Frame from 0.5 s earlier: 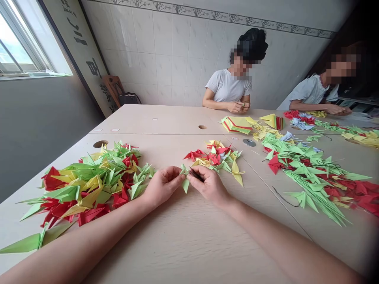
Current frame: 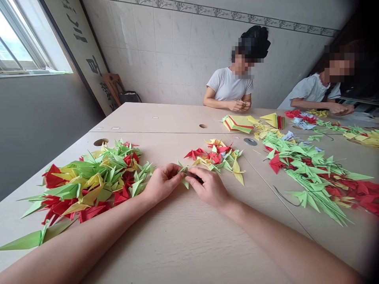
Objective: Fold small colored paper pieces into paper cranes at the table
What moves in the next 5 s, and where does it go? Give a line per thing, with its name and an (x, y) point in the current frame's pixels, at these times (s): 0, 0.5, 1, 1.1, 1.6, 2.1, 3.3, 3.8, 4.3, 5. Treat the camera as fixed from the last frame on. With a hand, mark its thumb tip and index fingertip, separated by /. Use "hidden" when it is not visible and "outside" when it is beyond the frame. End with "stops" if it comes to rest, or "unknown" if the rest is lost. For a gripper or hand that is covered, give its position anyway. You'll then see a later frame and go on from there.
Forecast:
small black thread snips: (195, 177) (195, 177) (197, 177) (204, 169) (214, 160) (197, 175) stops
green paper crane: (184, 174) (184, 174) (185, 174) (192, 168) (202, 156) hidden hidden hidden hidden hidden
green paper crane: (146, 170) (146, 170) (146, 170) (146, 170) (158, 173) (167, 166) (180, 168) (181, 168) (181, 168) (185, 172)
left hand: (185, 174)/(184, 175) (185, 175)/(185, 176) (186, 179)/(186, 167) (183, 174)/(183, 163) (155, 177)/(158, 172) (164, 165)/(164, 170) (181, 173)/(181, 167) (181, 173)/(182, 168) (182, 173)/(180, 169) (186, 177)/(187, 174)
right hand: (188, 177)/(186, 177) (190, 176)/(189, 181) (190, 178)/(190, 175) (197, 169)/(198, 168) (206, 158)/(209, 149) (194, 173)/(189, 163) (189, 176)/(184, 174) (189, 176)/(184, 175) (189, 177)/(182, 175) (190, 176)/(187, 169)

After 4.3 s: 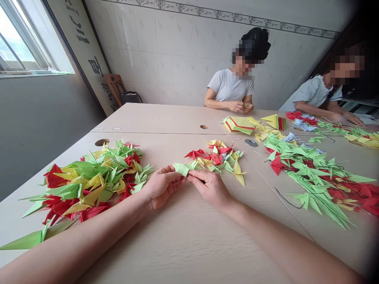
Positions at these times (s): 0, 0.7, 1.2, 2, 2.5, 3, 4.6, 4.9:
small black thread snips: (197, 177) (199, 177) (200, 176) (196, 178) (196, 177) (204, 173) hidden hidden
green paper crane: (182, 169) (186, 173) (188, 172) (184, 171) (186, 170) (191, 170) hidden hidden
green paper crane: hidden hidden hidden hidden hidden hidden (207, 186) (205, 197)
left hand: (183, 174)/(181, 169) (187, 178)/(188, 175) (188, 177)/(188, 173) (186, 174)/(185, 172) (186, 177)/(186, 175) (187, 180)/(187, 167) (202, 188)/(206, 180) (201, 197)/(201, 191)
right hand: (190, 178)/(183, 176) (191, 177)/(188, 169) (192, 177)/(189, 171) (189, 179)/(184, 175) (191, 178)/(186, 179) (197, 171)/(198, 170) unknown

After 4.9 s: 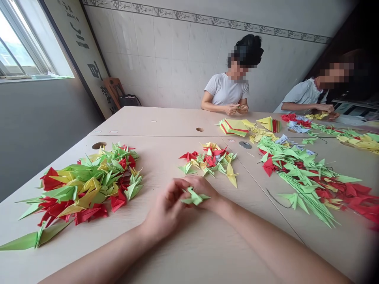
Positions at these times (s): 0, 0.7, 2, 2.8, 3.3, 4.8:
small black thread snips: hidden (196, 174) (191, 178) (190, 183) (192, 179) (192, 180)
green paper crane: (195, 198) (168, 171) (174, 175) (180, 179) (180, 175) (178, 174)
left hand: (192, 198)/(192, 193) (170, 174)/(164, 167) (175, 175)/(171, 170) (180, 181)/(178, 176) (184, 182)/(183, 180) (179, 179)/(178, 176)

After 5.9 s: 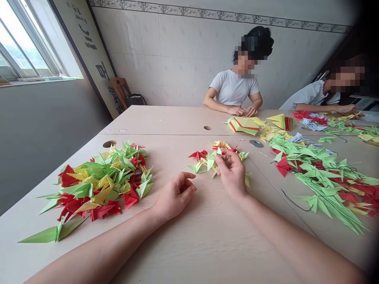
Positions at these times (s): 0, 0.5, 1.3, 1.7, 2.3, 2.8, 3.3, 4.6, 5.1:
small black thread snips: (226, 161) (205, 179) (202, 181) (201, 183) (202, 182) (201, 182) (204, 179) (202, 180) (199, 182)
green paper crane: (144, 186) (144, 186) (153, 199) (164, 206) (183, 190) (185, 178) (186, 174) (185, 173) (188, 174)
left hand: (195, 188)/(196, 179) (185, 193)/(190, 190) (146, 193)/(152, 194) (154, 199)/(164, 200) (183, 182)/(182, 183) (186, 173)/(181, 164) (193, 181)/(194, 174) (187, 173)/(184, 173) (189, 177)/(186, 177)
right hand: (216, 158)/(217, 152) (197, 179)/(193, 178) (195, 182)/(192, 182) (194, 184)/(191, 184) (193, 181)/(189, 180) (189, 185)/(187, 177) (193, 181)/(191, 173) (193, 180)/(191, 176) (193, 183)/(190, 183)

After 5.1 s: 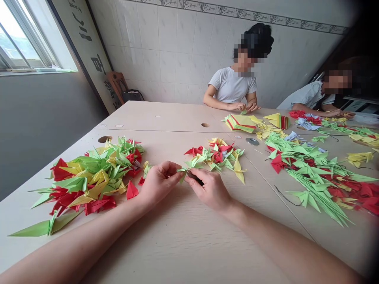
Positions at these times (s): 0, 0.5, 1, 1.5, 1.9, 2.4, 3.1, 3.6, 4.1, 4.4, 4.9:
small black thread snips: (195, 177) (194, 177) (194, 177) (194, 176) (195, 177) (196, 176) (198, 177) (198, 177) (199, 175) (221, 159) (206, 167)
green paper crane: (184, 170) (184, 172) (184, 172) (183, 173) (183, 173) (179, 162) (184, 167) (184, 167) (189, 171) (208, 152) hidden
left hand: (185, 172)/(182, 172) (185, 174)/(183, 174) (185, 173)/(183, 175) (185, 174)/(183, 175) (186, 173)/(183, 174) (177, 166)/(179, 167) (183, 171)/(183, 171) (184, 172)/(181, 172) (188, 174)/(185, 172) (176, 175)/(178, 168) (156, 166)/(157, 166)
right hand: (188, 178)/(186, 178) (190, 177)/(189, 182) (190, 176)/(188, 182) (190, 177)/(187, 181) (190, 176)/(187, 179) (188, 176)/(184, 173) (189, 176)/(183, 178) (189, 175)/(185, 181) (189, 175)/(197, 181) (213, 152)/(215, 152) (197, 166)/(196, 160)

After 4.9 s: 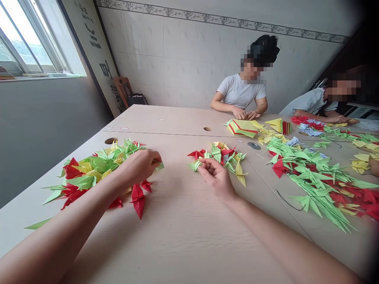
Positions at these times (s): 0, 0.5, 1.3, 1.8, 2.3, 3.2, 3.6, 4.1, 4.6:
small black thread snips: (208, 169) (199, 176) (199, 177) (202, 176) (205, 174) (202, 176) (196, 179) (195, 178) (199, 178)
green paper crane: (159, 166) (184, 165) (185, 166) (190, 170) (191, 167) (186, 169) stops
left hand: (160, 167)/(162, 167) (184, 167)/(180, 167) (184, 168)/(181, 169) (184, 177)/(190, 179) (187, 166)/(189, 170) (189, 173)/(188, 171) stops
right hand: (200, 168)/(199, 163) (193, 176)/(187, 168) (193, 177)/(186, 171) (193, 179)/(190, 167) (196, 174)/(195, 168) (193, 179)/(192, 171) (191, 181)/(185, 177) (192, 179)/(184, 175) (191, 181)/(188, 170)

